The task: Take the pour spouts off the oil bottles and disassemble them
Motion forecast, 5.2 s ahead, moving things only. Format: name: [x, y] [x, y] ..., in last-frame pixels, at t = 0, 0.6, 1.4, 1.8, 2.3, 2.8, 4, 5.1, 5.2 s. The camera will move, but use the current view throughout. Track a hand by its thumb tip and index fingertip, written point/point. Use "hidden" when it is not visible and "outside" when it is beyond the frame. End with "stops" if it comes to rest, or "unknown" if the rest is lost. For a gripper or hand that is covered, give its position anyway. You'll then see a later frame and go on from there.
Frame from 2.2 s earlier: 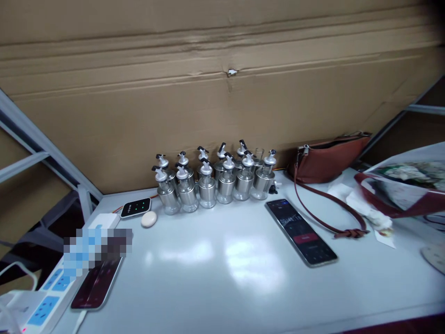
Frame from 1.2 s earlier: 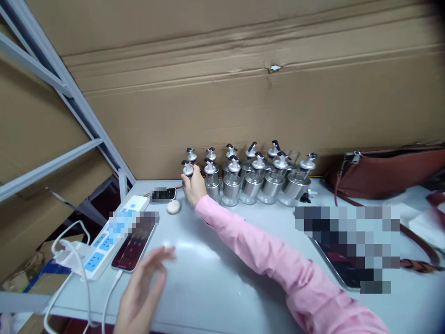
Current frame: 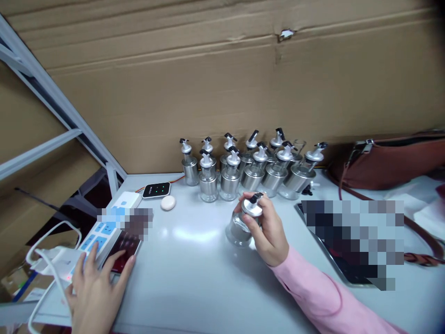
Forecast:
glass oil bottle with steel sleeve: [241, 227] [248, 227] [247, 227] [248, 229] [251, 230] [250, 226] [189, 200] [189, 185] [189, 185]
silver pour spout: [252, 207] [262, 209] [261, 209] [264, 210] [269, 206] [280, 224] [270, 211] [260, 215] [261, 215]
black spout lever: [255, 199] [266, 201] [265, 201] [267, 202] [271, 194] [288, 224] [279, 208] [267, 210] [268, 210]
small black spout cap: [260, 195] [272, 197] [270, 196] [272, 198] [275, 192] [294, 214] [285, 207] [271, 207] [271, 207]
left hand: [128, 256]/[121, 251] [136, 240]/[131, 235] [138, 243]/[128, 241] [184, 249]/[180, 260] [183, 249]/[179, 259] [185, 251]/[183, 253] [193, 211]/[184, 197] [131, 253]/[125, 246] [134, 251]/[129, 244]
right hand: [245, 214]/[242, 200] [254, 216]/[251, 203] [253, 217]/[251, 201] [255, 216]/[254, 200] [261, 212]/[259, 199] [265, 219]/[273, 202] [264, 221]/[263, 201] [254, 221]/[252, 205] [255, 221]/[252, 204]

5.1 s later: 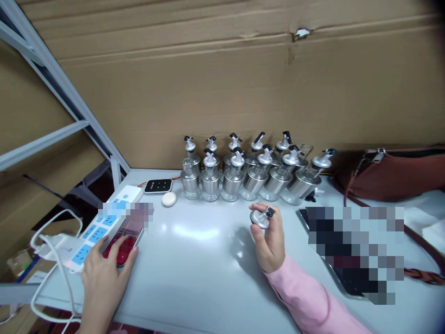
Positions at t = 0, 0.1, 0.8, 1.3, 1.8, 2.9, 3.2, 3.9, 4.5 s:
silver pour spout: [261, 218] [262, 218] [260, 218] [258, 220] [257, 219] [253, 222] [253, 223] [251, 224] [240, 221]
black spout lever: [268, 213] [269, 213] [268, 214] [264, 215] [262, 214] [258, 216] [257, 216] [253, 217] [241, 209]
small black spout cap: [272, 211] [273, 211] [271, 211] [266, 212] [264, 210] [261, 212] [259, 212] [256, 212] [239, 206]
left hand: [130, 245]/[125, 238] [133, 244]/[128, 237] [136, 241]/[126, 233] [146, 221]/[134, 208] [148, 220]/[136, 211] [148, 222]/[140, 215] [148, 223]/[142, 217] [146, 223]/[138, 215] [239, 238]/[239, 224]

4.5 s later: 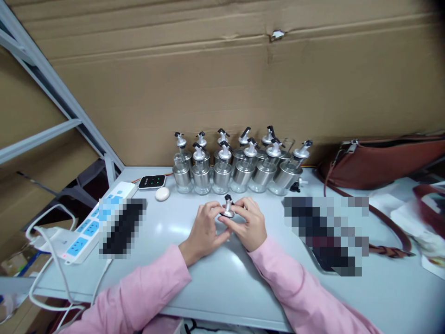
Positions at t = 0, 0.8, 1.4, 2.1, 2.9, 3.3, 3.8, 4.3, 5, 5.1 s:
silver pour spout: [227, 210] [218, 215] [216, 219] [212, 219] [166, 197] [218, 215] [210, 216] [212, 224] [206, 218] [207, 218]
black spout lever: [228, 199] [218, 205] [219, 208] [231, 203] [228, 201] [229, 202] [228, 198] stops
small black spout cap: [227, 196] hidden hidden [219, 212] [171, 191] [221, 211] [216, 214] [220, 217] [226, 206] [222, 209]
left hand: [227, 226]/[226, 212] [217, 223]/[219, 217] [221, 225]/[216, 220] [219, 221]/[217, 220] [174, 199]/[170, 198] [221, 217]/[219, 215] [214, 217]/[217, 215] [218, 226]/[217, 216] [213, 216]/[215, 213] [216, 217]/[217, 214]
right hand: [220, 214]/[224, 211] [219, 217]/[218, 200] [217, 218]/[217, 207] [235, 200]/[232, 205] [232, 207]/[229, 204] [230, 209]/[228, 207] [228, 209]/[223, 205] [222, 217]/[217, 216] [229, 207]/[227, 205] [224, 210]/[222, 209]

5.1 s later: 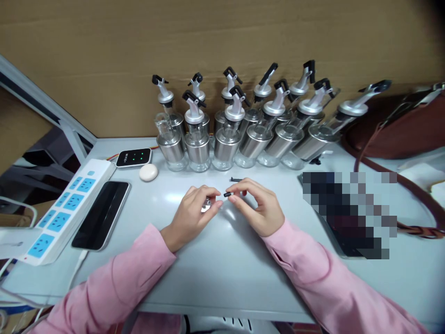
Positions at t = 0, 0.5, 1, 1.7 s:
silver pour spout: [207, 204] [210, 209] [205, 203] [201, 196]
small black spout cap: [227, 194] hidden hidden [230, 203]
left hand: [219, 202]/[219, 199] [224, 208]/[223, 204] [210, 208]/[215, 188] [208, 198]/[205, 181]
right hand: [230, 195]/[227, 194] [223, 206]/[220, 207] [219, 212]/[215, 203] [232, 205]/[233, 207]

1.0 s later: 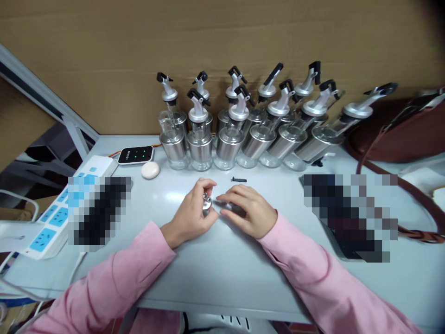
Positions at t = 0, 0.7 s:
left hand: [210, 207]/[216, 187] [209, 197]/[207, 180]
right hand: [220, 211]/[216, 202] [233, 204]/[234, 207]

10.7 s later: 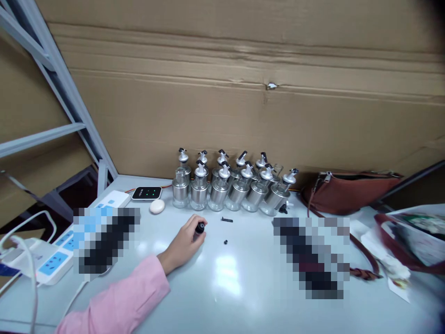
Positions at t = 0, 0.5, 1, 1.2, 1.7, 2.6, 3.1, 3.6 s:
silver pour spout: [200, 228] [201, 230] [199, 226] [205, 228] [208, 229] [208, 230] [208, 235] [208, 230]
left hand: [203, 232]/[208, 226] [204, 234]/[209, 228] [206, 232]/[205, 218] [207, 236]/[208, 224] [212, 235]/[211, 225] [213, 237]/[213, 225] [217, 246]/[209, 231] [214, 239]/[213, 224]

